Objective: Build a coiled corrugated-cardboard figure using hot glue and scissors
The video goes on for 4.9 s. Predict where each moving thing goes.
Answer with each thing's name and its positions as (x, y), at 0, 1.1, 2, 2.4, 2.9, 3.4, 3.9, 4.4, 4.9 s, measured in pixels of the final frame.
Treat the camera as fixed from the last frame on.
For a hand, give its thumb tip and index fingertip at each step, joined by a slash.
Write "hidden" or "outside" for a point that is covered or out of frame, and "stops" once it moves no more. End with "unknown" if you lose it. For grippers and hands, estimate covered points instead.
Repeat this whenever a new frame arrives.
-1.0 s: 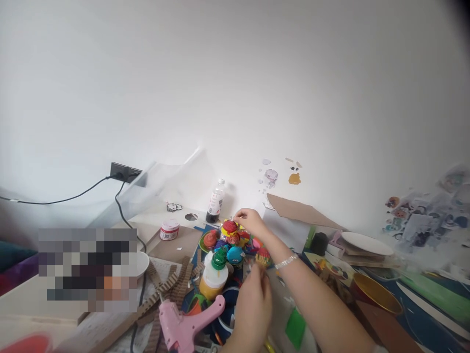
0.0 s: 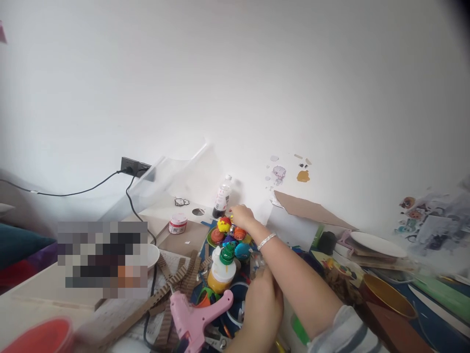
green coiled figure: (227, 253) (227, 253) (227, 253) (227, 253) (227, 253) (228, 243) (233, 229) (258, 232) hidden
left hand: (273, 281)/(279, 274) (266, 279)/(269, 280) (261, 298)/(259, 294) (257, 301)/(261, 294) (262, 267)/(264, 262) (235, 247)/(228, 238) (240, 234)/(235, 224) (260, 235)/(258, 228) unknown
right hand: (227, 215)/(229, 211) outside/(323, 336) (278, 318)/(267, 316) (281, 333)/(267, 332) (277, 318)/(264, 305) (276, 324)/(262, 315) (276, 324)/(260, 312) (274, 324)/(258, 312) (274, 328)/(261, 315)

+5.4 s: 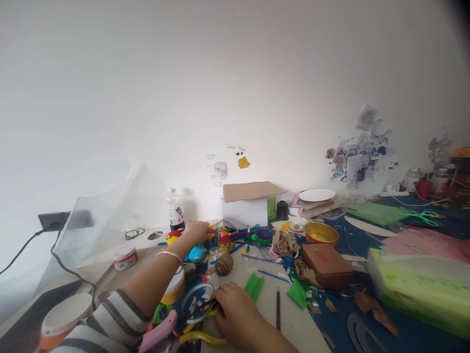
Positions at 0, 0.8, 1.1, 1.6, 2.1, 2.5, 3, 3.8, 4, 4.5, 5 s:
brown coiled cardboard figure: (224, 264) (227, 260) (210, 283) (198, 307) (207, 286) (209, 280) (210, 285) (215, 293) (208, 294) (199, 300) (202, 313)
left hand: (210, 233)/(208, 227) (224, 266)/(225, 255) (204, 293)/(212, 269) (189, 328)/(185, 297) (199, 314)/(201, 271) (205, 299)/(206, 268) (208, 307)/(210, 273) (204, 336)/(205, 273) (204, 341)/(206, 270) (205, 326)/(201, 283) (212, 329)/(203, 293)
right hand: (220, 311)/(211, 306) (230, 296)/(217, 294) (218, 297)/(214, 268) (209, 317)/(207, 301) (207, 301)/(210, 277) (209, 294)/(211, 275) (208, 297)/(212, 279) (217, 305)/(215, 291) (214, 311)/(211, 296) (203, 305)/(218, 299) (214, 310)/(214, 321)

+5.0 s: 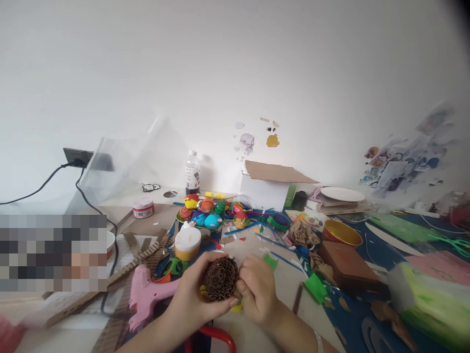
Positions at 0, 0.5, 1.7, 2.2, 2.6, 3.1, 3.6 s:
left hand: (234, 298)/(226, 262) (237, 297)/(227, 261) (228, 299)/(226, 257) (228, 299)/(229, 257) (226, 306)/(229, 261) (226, 303)/(227, 259) (228, 292)/(227, 253)
right hand: (242, 282)/(237, 291) (251, 277)/(240, 286) (235, 291)/(237, 289) (233, 297)/(236, 293) (233, 303)/(234, 302) (233, 294)/(238, 302) (236, 288)/(237, 279)

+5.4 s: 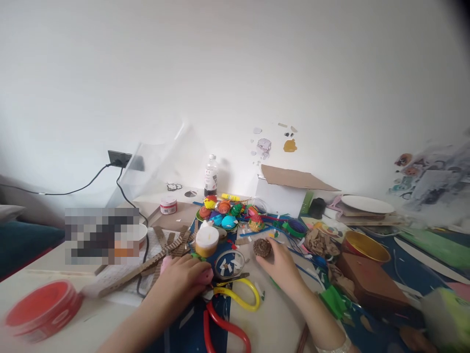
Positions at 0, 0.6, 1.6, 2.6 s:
pink hot glue gun: (180, 272) (181, 255) (165, 271) (165, 271)
left hand: (209, 283)/(212, 273) (193, 260)/(201, 244) (187, 247)/(191, 249) (181, 208)/(178, 221)

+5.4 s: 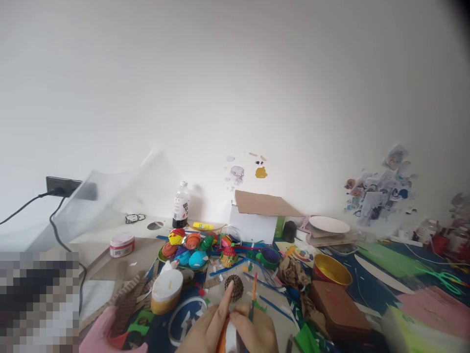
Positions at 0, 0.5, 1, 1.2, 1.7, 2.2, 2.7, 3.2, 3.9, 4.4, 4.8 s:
blue paintbrush: (252, 308) (235, 327) (244, 318) (240, 316) (236, 352) (243, 321) (253, 343) (274, 304) (266, 300) (244, 321) (241, 324)
orange paint jar: (223, 339) (223, 306) (232, 308) (228, 304) (212, 339) (216, 318) (222, 334) (221, 338) (221, 311) (214, 316) outside
white paint jar lid: (232, 339) (233, 305) (239, 299) (235, 295) (220, 335) (223, 317) (231, 336) (265, 287) (259, 288) (223, 312) outside
left hand: (221, 339)/(226, 283) (221, 317)/(232, 293) (230, 309)/(238, 298) (230, 301)/(237, 287) (225, 351)/(238, 322) (225, 334)/(229, 296) outside/(236, 312) outside/(234, 304) (227, 334)/(228, 286) (224, 344)/(230, 296) outside/(240, 347)
right hand: (229, 350)/(220, 316) (229, 307)/(227, 293) (236, 301)/(231, 290) (230, 300)/(229, 285) (218, 342)/(214, 321) (221, 349)/(210, 306) outside/(220, 307) (266, 303)/(261, 272) (261, 302)/(254, 281) (223, 335)/(219, 292) outside/(209, 340)

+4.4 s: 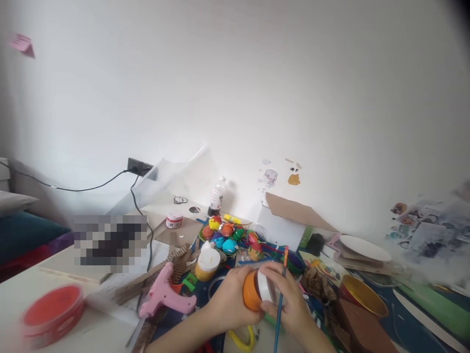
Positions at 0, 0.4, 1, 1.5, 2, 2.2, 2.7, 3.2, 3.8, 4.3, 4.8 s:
blue paintbrush: (281, 302) (275, 304) (258, 304) (256, 307) (242, 276) (271, 286) (278, 298) (271, 303) (273, 301) (271, 299) (270, 308)
orange paint jar: (251, 291) (250, 322) (250, 302) (244, 307) (238, 275) (236, 264) (206, 253) (184, 244) (187, 240) stops
white paint jar lid: (265, 288) (260, 328) (252, 299) (247, 278) (243, 263) (242, 258) (184, 227) (186, 233) stops
red paint jar: (53, 315) (53, 315) (53, 315) (53, 315) (53, 315) (53, 315) (53, 315) (53, 315) (53, 315) (138, 296) (212, 280)
left hand: (259, 316)/(265, 281) outside/(274, 322) (259, 346)/(266, 298) (260, 328)/(266, 304) (244, 275)/(247, 271) (241, 265)/(233, 247) (189, 227)/(185, 221) (190, 238)/(188, 230) (180, 217)/(176, 212) unknown
right hand: (262, 306)/(259, 273) (262, 337)/(251, 306) (243, 295)/(240, 270) (247, 296)/(231, 294) (242, 262)/(234, 260) (261, 265)/(259, 255) (269, 285)/(266, 283) (265, 289)/(260, 289) (269, 285)/(263, 287) (270, 285)/(263, 287) (250, 310)/(257, 271)

